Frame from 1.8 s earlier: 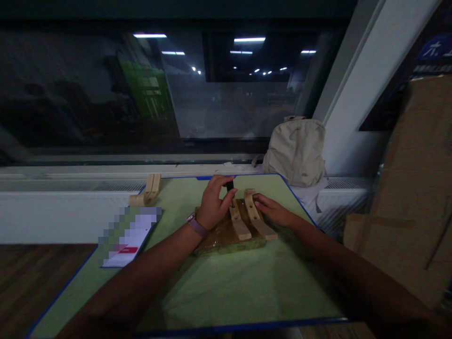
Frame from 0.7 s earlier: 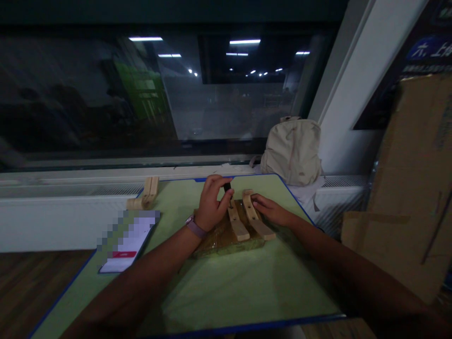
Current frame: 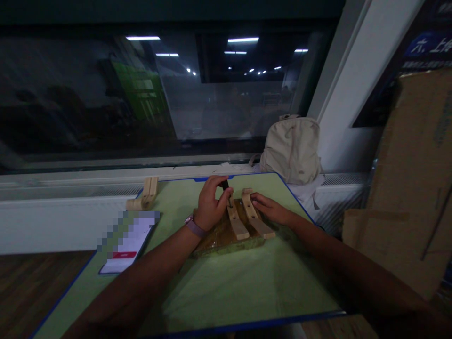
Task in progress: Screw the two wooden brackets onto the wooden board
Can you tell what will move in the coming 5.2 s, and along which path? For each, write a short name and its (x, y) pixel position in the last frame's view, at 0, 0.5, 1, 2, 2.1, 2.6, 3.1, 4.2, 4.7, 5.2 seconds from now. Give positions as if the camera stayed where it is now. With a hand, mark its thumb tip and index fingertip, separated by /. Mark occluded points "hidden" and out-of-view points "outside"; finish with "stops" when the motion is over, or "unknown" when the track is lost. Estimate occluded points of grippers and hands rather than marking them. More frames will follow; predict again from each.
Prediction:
left hand: (230, 188)/(229, 178) (228, 188)/(230, 179) (224, 185)/(228, 174) (229, 187)/(229, 175) (227, 186)/(228, 172) (232, 188)/(232, 178) (225, 186)/(228, 172) (227, 187)/(227, 168) (229, 188)/(231, 178) (227, 186)/(230, 174)

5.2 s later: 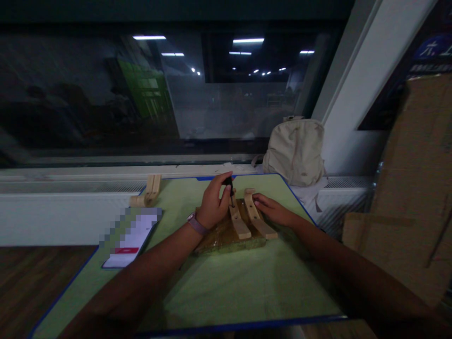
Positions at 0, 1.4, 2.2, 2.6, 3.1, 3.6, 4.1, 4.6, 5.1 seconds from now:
left hand: (230, 186)/(233, 174) (230, 188)/(232, 172) (227, 186)/(226, 167) (234, 188)/(237, 178) (229, 186)/(230, 176) (238, 191)/(237, 180) (229, 187)/(232, 174) (228, 186)/(232, 175) (233, 187)/(233, 177)

